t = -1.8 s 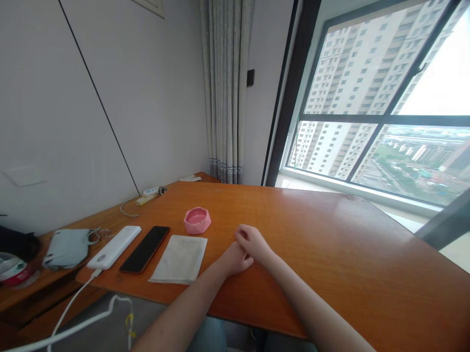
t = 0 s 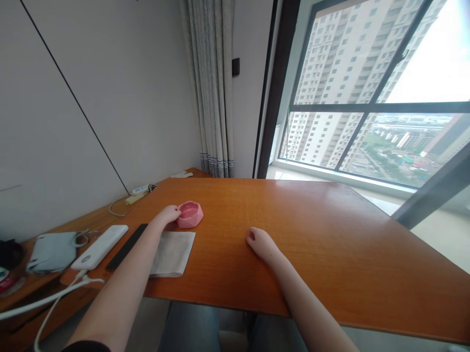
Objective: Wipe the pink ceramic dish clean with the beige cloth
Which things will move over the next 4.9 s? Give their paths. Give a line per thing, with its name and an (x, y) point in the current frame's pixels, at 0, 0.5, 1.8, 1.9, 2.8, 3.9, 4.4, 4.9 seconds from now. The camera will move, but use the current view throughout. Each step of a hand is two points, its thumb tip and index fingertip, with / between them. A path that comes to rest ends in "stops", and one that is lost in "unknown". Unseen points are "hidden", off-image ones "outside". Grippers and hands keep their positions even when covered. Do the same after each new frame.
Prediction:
pink ceramic dish: (189, 214) (240, 227) (244, 231) (244, 231) (246, 231) (246, 219) stops
beige cloth: (170, 253) (170, 253) (173, 257) (188, 259) (270, 202) (255, 221) (248, 225) (250, 224)
left hand: (182, 214)/(181, 216) (230, 220)/(231, 226) (184, 239)/(183, 239) (198, 238)/(198, 238) (238, 220)/(234, 228) (243, 216)/(243, 211) (235, 215)/(237, 212) (235, 212)/(244, 214)
right hand: (250, 236)/(249, 240) (253, 219)/(249, 221) (254, 224)/(252, 228) (256, 218)/(256, 218) (273, 217)/(264, 201) (251, 236)/(247, 235) (250, 240)/(244, 237) (249, 229)/(247, 232)

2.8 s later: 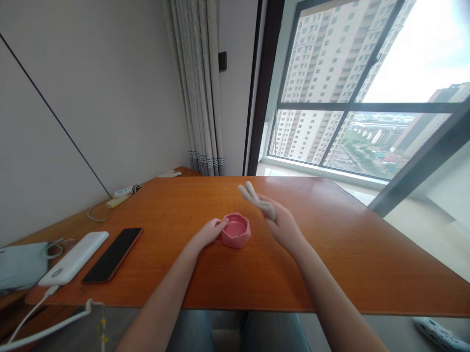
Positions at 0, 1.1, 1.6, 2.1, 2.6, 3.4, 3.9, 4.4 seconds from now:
pink ceramic dish: (236, 230) (236, 218) (232, 219) (233, 219) (231, 215) stops
beige cloth: (258, 200) (244, 220) (237, 224) (240, 223) (237, 221) (234, 220) (239, 223) (239, 221)
left hand: (228, 219)/(225, 227) (233, 215)/(232, 210) (224, 214)/(227, 211) (225, 212)/(234, 213) (228, 215)/(226, 208) (226, 214)/(224, 207) (226, 213)/(232, 212) (228, 217)/(226, 211)
right hand: (262, 215)/(253, 199) (241, 234)/(238, 234) (240, 238)/(234, 236) (239, 228)/(237, 231) (236, 228)/(233, 229) (233, 228)/(231, 226) (238, 230)/(235, 230) (239, 227)/(236, 231)

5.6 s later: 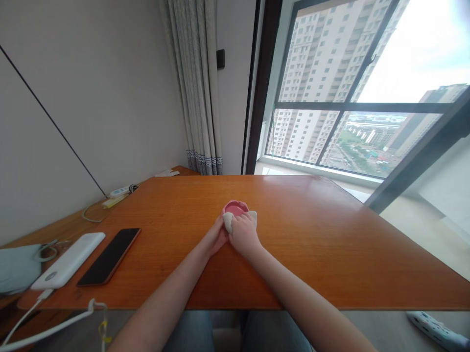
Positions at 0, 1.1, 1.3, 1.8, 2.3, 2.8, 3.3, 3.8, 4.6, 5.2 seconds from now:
pink ceramic dish: (235, 213) (237, 211) (235, 213) (233, 220) (238, 216) (232, 214) (231, 216) (228, 219) (231, 220) (224, 214)
beige cloth: (238, 220) (245, 218) (238, 221) (242, 225) (246, 224) (234, 228) (240, 227) (254, 211) (260, 199) (232, 216)
left hand: (228, 215)/(232, 216) (226, 213)/(235, 215) (232, 219)/(231, 215) (229, 218)/(230, 217) (227, 212)/(234, 211) (224, 214)/(222, 209) (231, 221)/(226, 209) (224, 215)/(222, 209) (227, 214)/(225, 212) (222, 211)/(218, 208)
right hand: (232, 229)/(231, 227) (245, 224)/(241, 226) (237, 227)/(234, 228) (242, 228)/(243, 233) (247, 228)/(243, 231) (237, 231)/(234, 233) (243, 230)/(241, 233) (253, 217)/(248, 214) (262, 204)/(258, 198) (236, 233)/(229, 214)

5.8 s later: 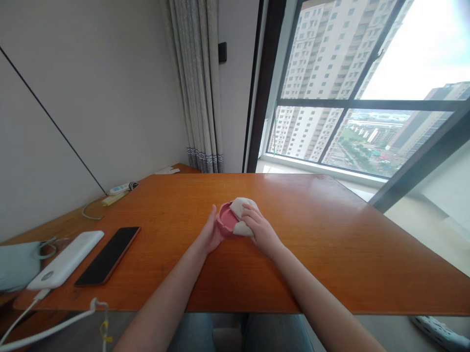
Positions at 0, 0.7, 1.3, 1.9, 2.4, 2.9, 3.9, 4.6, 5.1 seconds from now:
pink ceramic dish: (230, 219) (224, 212) (238, 219) (236, 224) (224, 212) (238, 222) hidden (222, 210) (225, 214)
beige cloth: (243, 215) (235, 217) (248, 208) (244, 210) (234, 213) (247, 208) (224, 206) (252, 203) (239, 204)
left hand: (220, 206)/(235, 207) (219, 207)/(228, 204) (228, 212)/(234, 204) (228, 214)/(234, 208) (221, 208)/(224, 201) (227, 213)/(237, 207) unknown
right hand: (246, 227)/(237, 223) (240, 238)/(225, 217) (254, 218)/(246, 210) (252, 222)/(242, 212) (241, 231)/(229, 211) (254, 217)/(246, 213) (227, 224)/(220, 204) (255, 201)/(248, 189) (239, 210)/(236, 199)

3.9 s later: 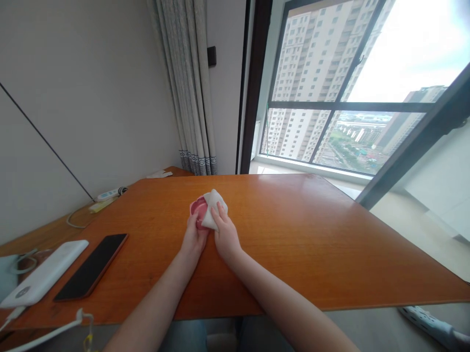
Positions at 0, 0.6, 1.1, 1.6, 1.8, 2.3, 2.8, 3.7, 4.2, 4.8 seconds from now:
pink ceramic dish: hidden (212, 213) (216, 217) (212, 209) (224, 209) (228, 223) (215, 214) (230, 218) (225, 226) (216, 213)
beige cloth: (214, 209) (242, 205) (229, 206) (228, 209) (240, 203) (230, 201) (228, 201) (235, 198) (227, 203) (230, 203)
right hand: (218, 227)/(210, 207) (244, 203)/(237, 191) (229, 212)/(226, 201) (226, 220)/(232, 203) (239, 209)/(241, 195) (237, 204)/(227, 204) (230, 214)/(231, 200) (240, 209)/(233, 203) (234, 204)/(225, 205) (226, 215)/(233, 201)

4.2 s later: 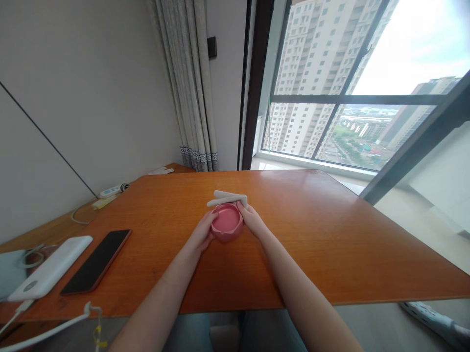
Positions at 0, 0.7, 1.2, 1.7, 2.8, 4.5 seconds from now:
pink ceramic dish: (227, 222) (218, 209) (227, 224) (212, 212) (210, 209) (227, 215)
beige cloth: (229, 198) (231, 199) (225, 202) (225, 201) (225, 219) (239, 210)
left hand: (219, 212)/(222, 208) (208, 208)/(207, 206) (222, 215)/(223, 209) (208, 208)/(205, 204) (204, 207)/(201, 206) (224, 215)/(221, 207)
right hand: (236, 200)/(227, 201) (228, 211)/(235, 197) (233, 204)/(226, 201) (226, 213)/(227, 200) (227, 211)/(221, 206) (239, 204)/(232, 204)

